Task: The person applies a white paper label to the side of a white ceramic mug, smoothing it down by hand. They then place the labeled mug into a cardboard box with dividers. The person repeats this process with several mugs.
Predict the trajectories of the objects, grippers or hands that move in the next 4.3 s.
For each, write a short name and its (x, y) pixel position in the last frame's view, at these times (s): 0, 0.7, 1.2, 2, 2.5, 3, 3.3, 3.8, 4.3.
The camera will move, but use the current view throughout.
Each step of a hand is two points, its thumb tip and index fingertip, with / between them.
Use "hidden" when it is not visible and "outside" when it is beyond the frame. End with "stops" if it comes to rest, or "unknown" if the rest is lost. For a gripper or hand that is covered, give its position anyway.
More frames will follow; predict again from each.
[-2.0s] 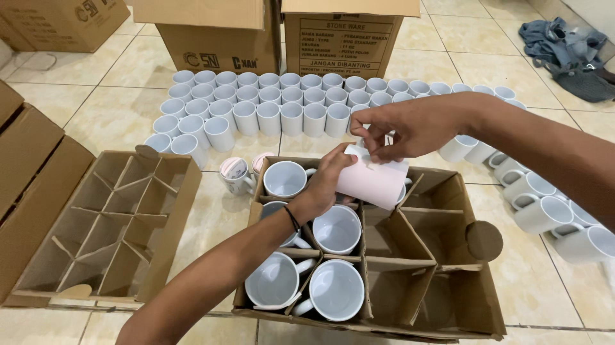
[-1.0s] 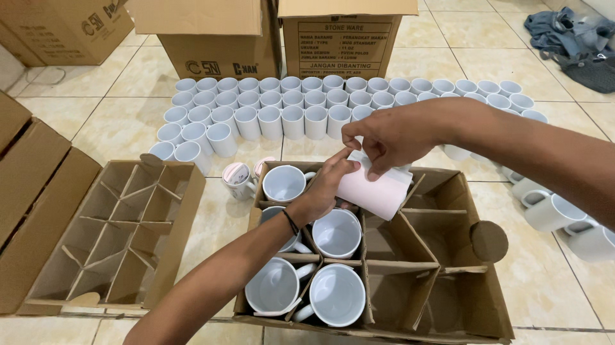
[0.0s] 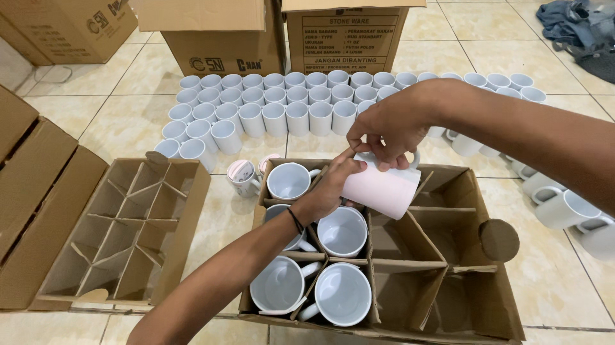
white ceramic mug: (381, 186) (380, 187) (380, 187) (381, 189) (383, 190) (382, 154) (376, 160) (372, 148) (360, 147)
left hand: (366, 170)/(377, 152) (363, 171)/(372, 158) (365, 173)/(373, 159) (366, 179)/(373, 165) (369, 174)/(378, 165) (375, 168)/(383, 161) (376, 174)/(379, 152) (381, 171)/(371, 142) (360, 152)/(359, 134)
right hand: (388, 168)/(376, 163) (387, 173)/(377, 165) (391, 175)/(378, 159) (375, 175)/(388, 177) (386, 177)/(406, 173) (387, 149)/(425, 152) (381, 160)/(421, 159) (381, 165)/(394, 161) (386, 147)/(381, 132)

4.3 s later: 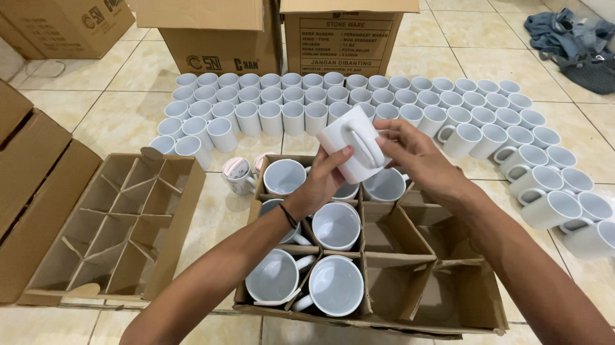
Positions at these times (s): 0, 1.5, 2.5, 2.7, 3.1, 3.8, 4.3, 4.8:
white ceramic mug: (353, 145) (183, 160) (197, 156) (198, 135) (356, 74) (513, 148) (516, 154) (518, 154)
pale pink paper label: hidden (225, 170) (231, 166) (234, 121) (376, 53) (548, 148) (552, 151) (548, 143)
left hand: (353, 149)/(352, 133) (182, 150)/(179, 149) (196, 147)/(195, 149) (214, 132)/(199, 126) (376, 85)/(362, 64) (561, 147)/(528, 143) (562, 153)/(513, 153) (572, 154)/(524, 143)
right hand: (378, 145)/(373, 131) (234, 170)/(229, 165) (234, 161)/(239, 159) (239, 119)/(238, 119) (385, 61)/(383, 68) (556, 159)/(554, 134) (547, 173)/(544, 141) (551, 170)/(532, 163)

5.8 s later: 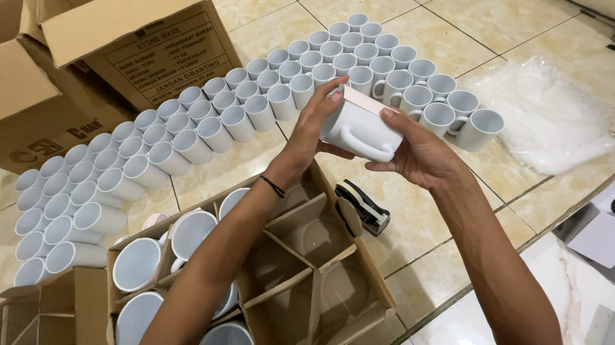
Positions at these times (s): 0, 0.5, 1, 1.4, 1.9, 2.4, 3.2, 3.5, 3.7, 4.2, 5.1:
white ceramic mug: (362, 127) (355, 134) (355, 133) (351, 132) (352, 133) (351, 136) stops
pale pink paper label: (370, 103) (360, 114) (359, 114) (357, 113) (358, 115) (358, 119) stops
left hand: (340, 97)/(347, 78) (343, 115)/(342, 107) (352, 115)/(349, 107) (346, 113)/(343, 113) (347, 117)/(346, 115) (347, 122)/(346, 113) (346, 124)/(345, 107) (346, 127)/(347, 111) stops
right hand: (385, 114)/(369, 116) (372, 126)/(364, 120) (368, 123)/(362, 120) (410, 103)/(369, 122) (377, 216)/(377, 215) (380, 136)/(379, 114) (385, 139)/(378, 121) (383, 139)/(378, 122) (383, 139)/(377, 122) (383, 140)/(377, 122) (382, 226)/(379, 216)

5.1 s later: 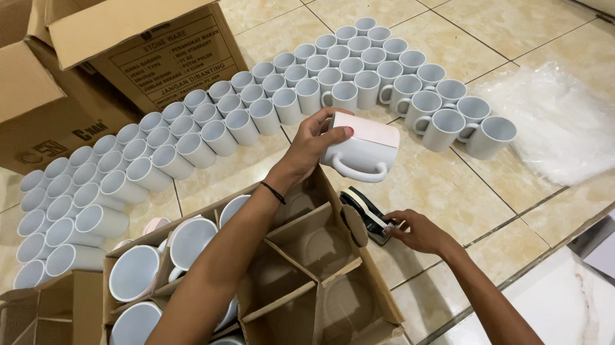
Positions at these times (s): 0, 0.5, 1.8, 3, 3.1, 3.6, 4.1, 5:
left hand: (351, 136)/(352, 119) (352, 137)/(352, 122) (354, 137)/(349, 118) (366, 159)/(353, 122) (365, 157)/(352, 122) (358, 148)/(349, 120) (357, 147)/(347, 118) (354, 144)/(347, 118)
right hand: (388, 236)/(385, 225) (387, 228)/(386, 229) (394, 153)/(420, 164) (380, 157)/(407, 178) (378, 159)/(408, 176) (365, 159)/(403, 132) (365, 156)/(400, 116) (366, 167)/(393, 119)

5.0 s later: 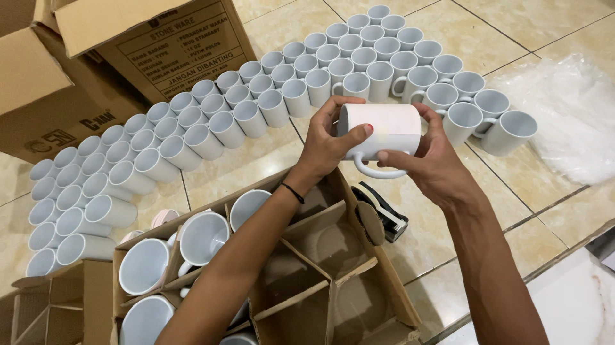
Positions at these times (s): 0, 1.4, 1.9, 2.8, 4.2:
white ceramic mug: (380, 133) (376, 142) (376, 138) (378, 143) (376, 150)
pale pink paper label: (383, 120) (376, 142) (376, 142) (378, 148) (377, 157)
left hand: (371, 136)/(363, 109) (361, 121)/(368, 114) (366, 118)/(367, 113) (371, 127)/(370, 116) (369, 137)/(370, 125)
right hand: (383, 161)/(411, 111) (411, 126)/(398, 123) (424, 121)/(395, 113) (397, 222)/(397, 227) (457, 169)/(468, 153)

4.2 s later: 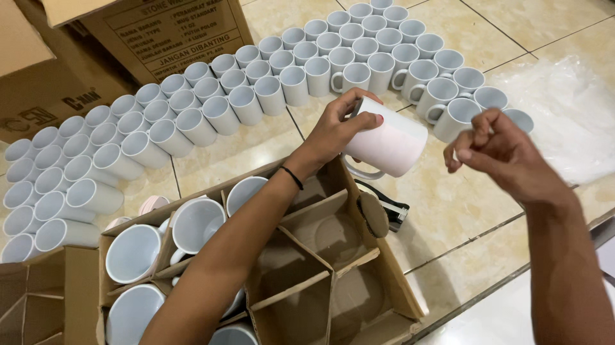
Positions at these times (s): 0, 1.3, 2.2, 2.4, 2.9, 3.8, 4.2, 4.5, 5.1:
white ceramic mug: (384, 138) (388, 148) (387, 146) (385, 144) (383, 149) (383, 136) (419, 110) (408, 100) (295, 154)
pale pink paper label: (384, 145) (387, 157) (386, 155) (384, 153) (382, 158) (382, 145) (433, 102) (437, 87) hidden
left hand: (379, 124)/(379, 112) (385, 136)/(385, 117) (385, 138)/(384, 116) (383, 133)/(380, 116) (384, 141)/(385, 122) (381, 120)/(382, 107) (392, 94)/(374, 75) (390, 82)/(386, 39) (256, 164)/(275, 111)
right hand: (464, 160)/(477, 145) (402, 137)/(382, 130) (396, 145)/(395, 119) (388, 144)/(385, 115) (390, 145)/(365, 122) (408, 137)/(390, 115) (463, 103)/(398, 117) (430, 107)/(365, 116) (316, 132)/(274, 153)

